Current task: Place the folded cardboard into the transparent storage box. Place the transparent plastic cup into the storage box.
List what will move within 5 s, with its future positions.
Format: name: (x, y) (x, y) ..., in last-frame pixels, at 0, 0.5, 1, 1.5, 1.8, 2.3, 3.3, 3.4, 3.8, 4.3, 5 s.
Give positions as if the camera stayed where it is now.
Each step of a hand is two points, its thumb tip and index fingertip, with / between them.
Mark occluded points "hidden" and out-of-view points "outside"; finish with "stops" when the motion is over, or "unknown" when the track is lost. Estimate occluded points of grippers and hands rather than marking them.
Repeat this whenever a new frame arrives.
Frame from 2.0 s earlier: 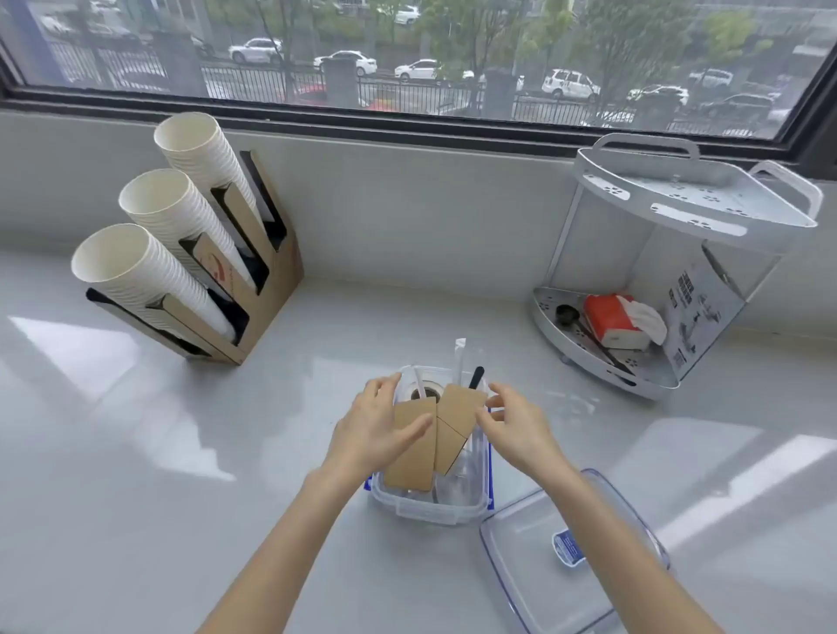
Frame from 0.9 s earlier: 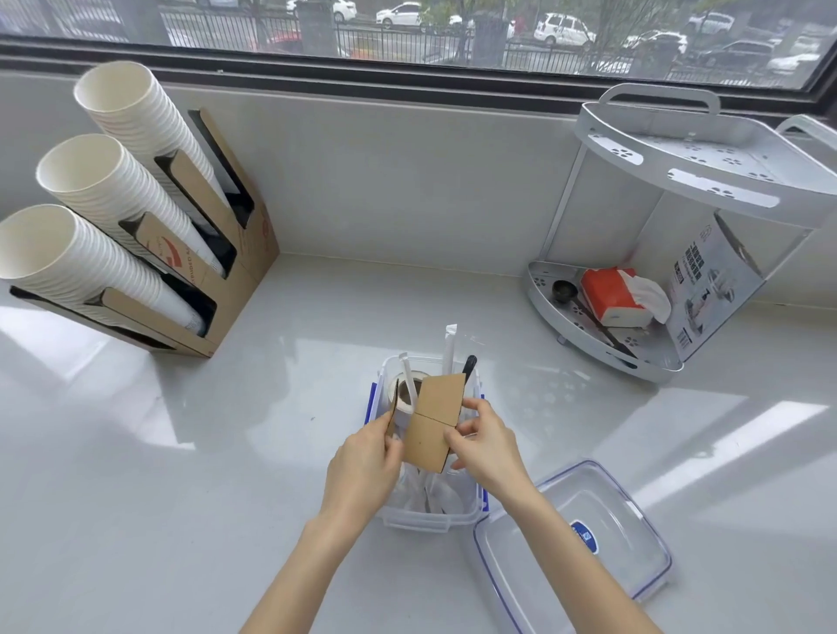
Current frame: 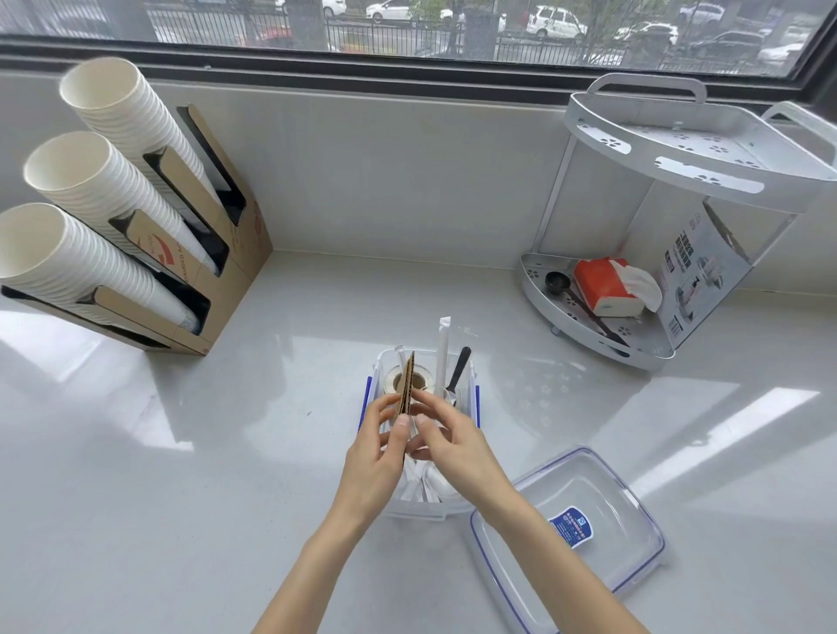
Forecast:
brown folded cardboard: (407, 388) (394, 383) (361, 400) (353, 396) (361, 404) (374, 409) hidden hidden hidden hidden hidden
transparent plastic cup: hidden hidden hidden hidden hidden hidden hidden hidden (422, 418) (404, 422) (405, 423)
transparent plastic cup: hidden hidden hidden hidden hidden hidden (493, 392) (491, 399) (469, 388) hidden hidden
transparent plastic cup: hidden hidden (447, 472) (447, 472) (447, 472) (447, 472) (447, 472) (447, 472) (447, 472) (447, 472) (474, 383)
left hand: (408, 413)/(414, 397) (386, 402)/(393, 386) (361, 403)/(360, 387) (346, 405)/(353, 395) (351, 411)/(357, 403) (370, 432)/(364, 399) (433, 424)/(433, 406) (434, 422)/(431, 414) (434, 432)/(421, 399) (410, 440)/(390, 390) (412, 441)/(392, 395)
right hand: (416, 415)/(401, 386) (435, 412)/(407, 391) (456, 407)/(434, 399) (387, 439)/(379, 427) (381, 482)/(384, 469) (419, 448)/(403, 445) (514, 393)/(490, 384) (511, 398)/(487, 386) (494, 384)/(473, 375) (449, 439)/(447, 417) (478, 374)/(465, 371)

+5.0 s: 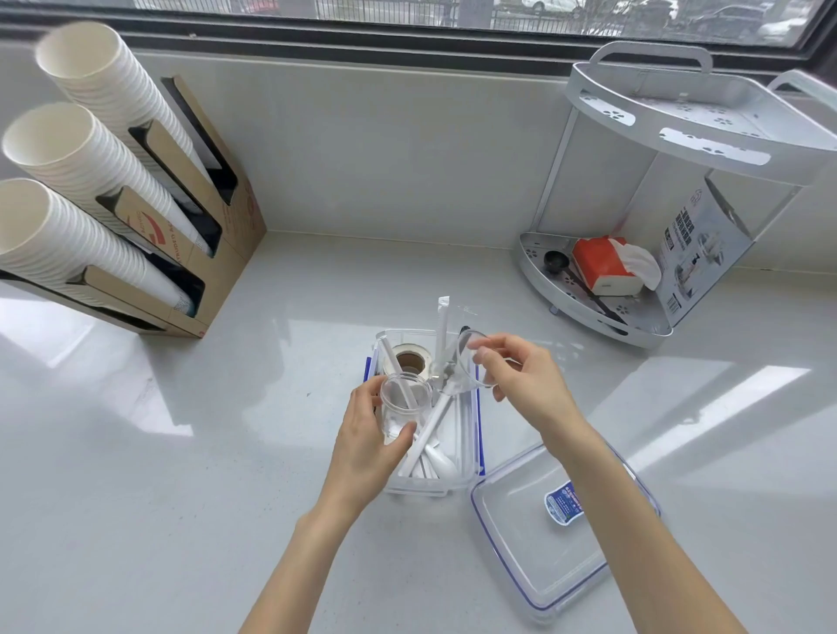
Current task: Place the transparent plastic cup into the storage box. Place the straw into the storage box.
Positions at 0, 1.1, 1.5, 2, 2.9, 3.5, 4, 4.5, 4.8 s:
transparent plastic cup: (405, 401) (399, 388) (381, 387) (396, 399) (405, 441) (405, 447) stops
paper-wrapped straws: (430, 425) (430, 425) (431, 382) (436, 391) (424, 399) (424, 399) (427, 407) (421, 408) (418, 405)
left hand: (413, 419)/(392, 374) (408, 401)/(385, 349) (389, 396)/(361, 344) (404, 406)/(382, 350) (399, 420)/(403, 409) (399, 407)/(402, 390) (393, 370)/(360, 341) (387, 369)/(375, 361) (380, 366)/(381, 360)
right hand: (479, 351)/(466, 348) (442, 369)/(420, 363) (406, 431)/(389, 435) (419, 429)/(420, 432) (406, 421)/(407, 425) (418, 412)/(411, 412) (438, 431)/(455, 394) (434, 441)/(453, 386) (434, 444)/(447, 389)

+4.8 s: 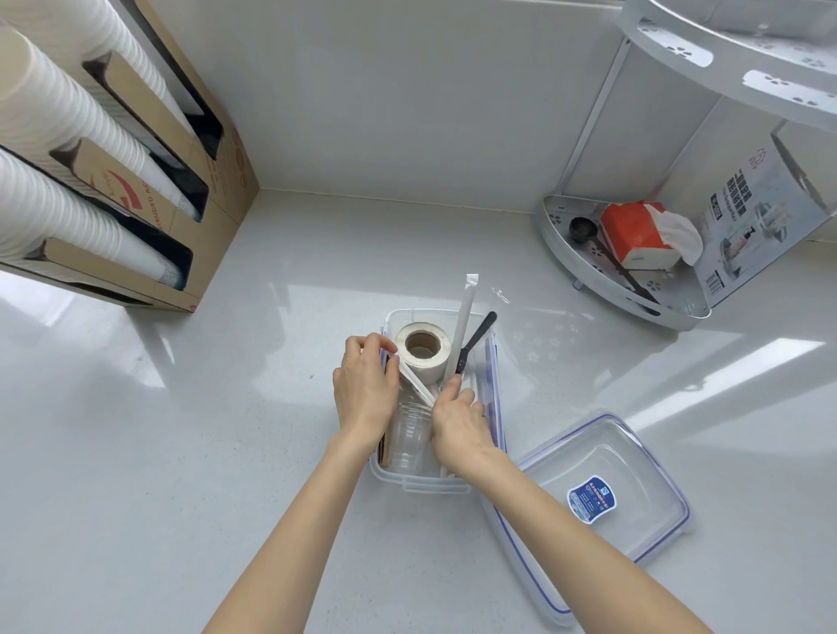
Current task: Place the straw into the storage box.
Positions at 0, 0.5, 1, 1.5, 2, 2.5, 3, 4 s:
paper-wrapped straws: (432, 393) (435, 391) (444, 383) (461, 379) (457, 364) (394, 362) (425, 368) (423, 380)
left hand: (390, 351)/(391, 343) (392, 356)/(394, 343) (416, 341)/(420, 330) (430, 331)/(426, 307) (445, 341)/(466, 347) (389, 327)/(406, 329) (432, 334)/(457, 332) (459, 351)/(455, 360)
right hand: (448, 434)/(462, 373) (462, 428)/(451, 401) (466, 417)/(456, 357) (502, 399)/(487, 390) (468, 374)/(451, 382) (474, 367)/(470, 385) (471, 359)/(454, 390) (444, 374)/(433, 354)

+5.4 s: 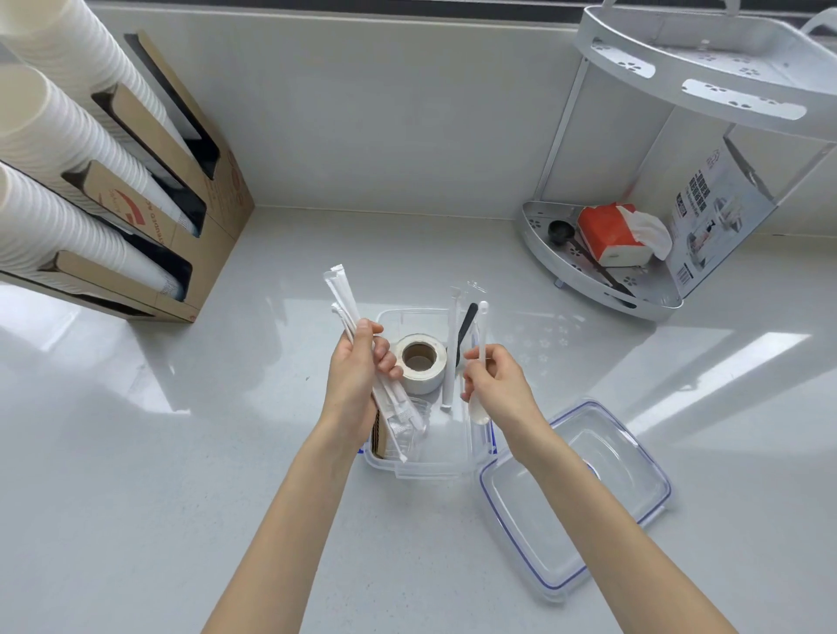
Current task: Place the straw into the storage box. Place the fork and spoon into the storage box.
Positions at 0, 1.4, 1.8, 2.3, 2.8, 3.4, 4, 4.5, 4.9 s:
paper-wrapped straws: (373, 362) (403, 347) (446, 360) (418, 361) (453, 350) (467, 378) (467, 384) (476, 402) (476, 402)
black plastic fork: (466, 328) (471, 322) (488, 326) (511, 331) (542, 338) (525, 345) (514, 370) (487, 379) (453, 396)
white plastic spoon: (481, 359) (500, 267) (467, 290) (545, 277) (574, 304) (558, 312) (540, 330) (513, 346) (479, 369)
left hand: (367, 317)/(380, 331) (401, 315)/(430, 321) (448, 317)/(480, 320) (420, 321)/(438, 330) (454, 335)/(452, 343) (472, 389)/(473, 387) (475, 399)/(470, 370) (470, 378)/(479, 370) (445, 389)/(444, 379)
right hand: (468, 360)/(462, 357) (472, 282)/(471, 292) (444, 316)/(450, 329) (522, 283)/(515, 303) (554, 295)/(544, 310) (538, 302)/(525, 316) (523, 323)/(510, 333) (491, 326)/(480, 341) (474, 370)/(456, 367)

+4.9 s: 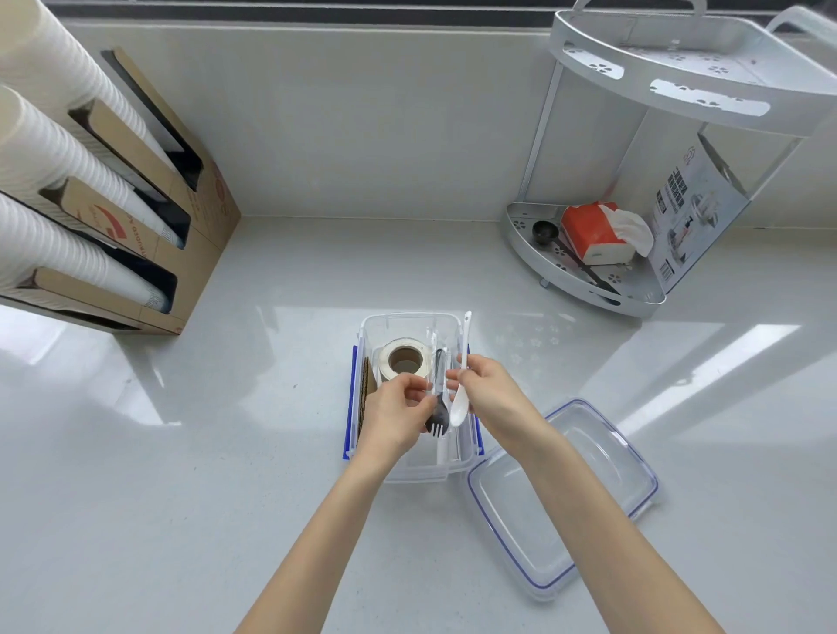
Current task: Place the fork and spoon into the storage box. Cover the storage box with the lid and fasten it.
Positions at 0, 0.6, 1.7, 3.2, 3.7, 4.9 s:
black plastic fork: (438, 399) hidden (428, 428) (428, 428) (428, 428) hidden
white plastic spoon: (463, 371) hidden (440, 437) (440, 437) (440, 437) hidden
clear lid with blue trim: (562, 492) (562, 492) (562, 492) (562, 488) (571, 487) (419, 376)
left hand: (429, 393)/(429, 383) (433, 414)/(437, 419) (400, 367)/(404, 360) (540, 465)/(530, 416) (554, 479)/(533, 432) (367, 396)/(362, 356)
right hand: (458, 372)/(439, 370) (419, 391)/(408, 413) (423, 370)/(403, 352) (608, 472)/(629, 452) (621, 495)/(652, 491) (471, 374)/(462, 330)

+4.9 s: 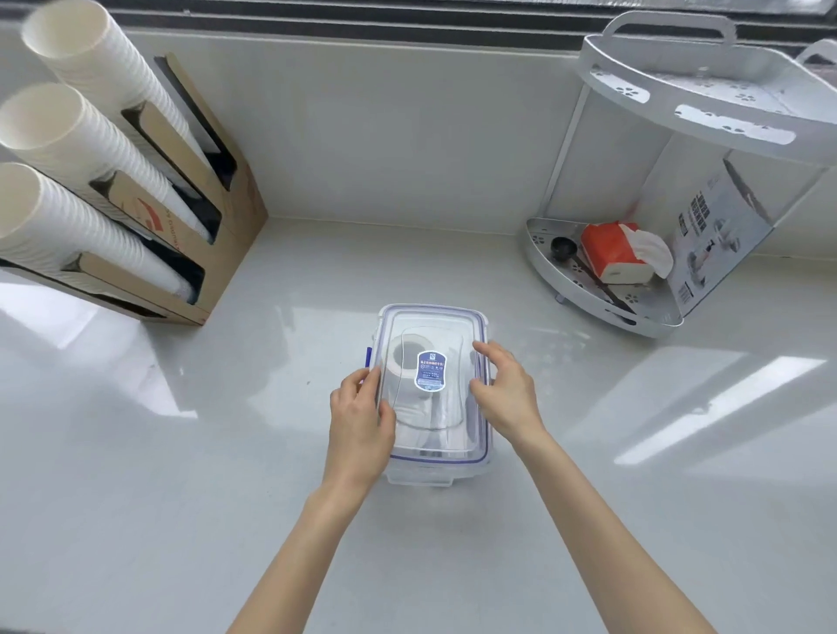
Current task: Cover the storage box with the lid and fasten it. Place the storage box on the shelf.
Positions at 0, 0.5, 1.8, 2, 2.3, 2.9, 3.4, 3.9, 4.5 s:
clear lid with blue trim: (430, 380) (423, 389) (424, 389) (424, 389) (424, 389) (423, 389) (427, 398) (460, 414) (605, 266)
transparent storage box with blue latches: (428, 401) (428, 401) (424, 404) (423, 403) (422, 403) (422, 403) (426, 411) (458, 428) (594, 286)
left hand: (378, 396)/(376, 356) (373, 403)/(369, 374) (379, 395)/(369, 374) (381, 395)/(369, 373) (378, 394)/(338, 373) (373, 392)/(362, 376) (381, 400)/(366, 386) (419, 421)/(402, 405) (533, 294)/(518, 273)
right hand: (481, 382)/(474, 339) (469, 386)/(479, 356) (472, 385)/(472, 393) (471, 385)/(472, 396) (472, 384)/(472, 383) (471, 383)/(474, 379) (473, 393)/(487, 380) (512, 418)/(509, 432) (677, 258)/(651, 266)

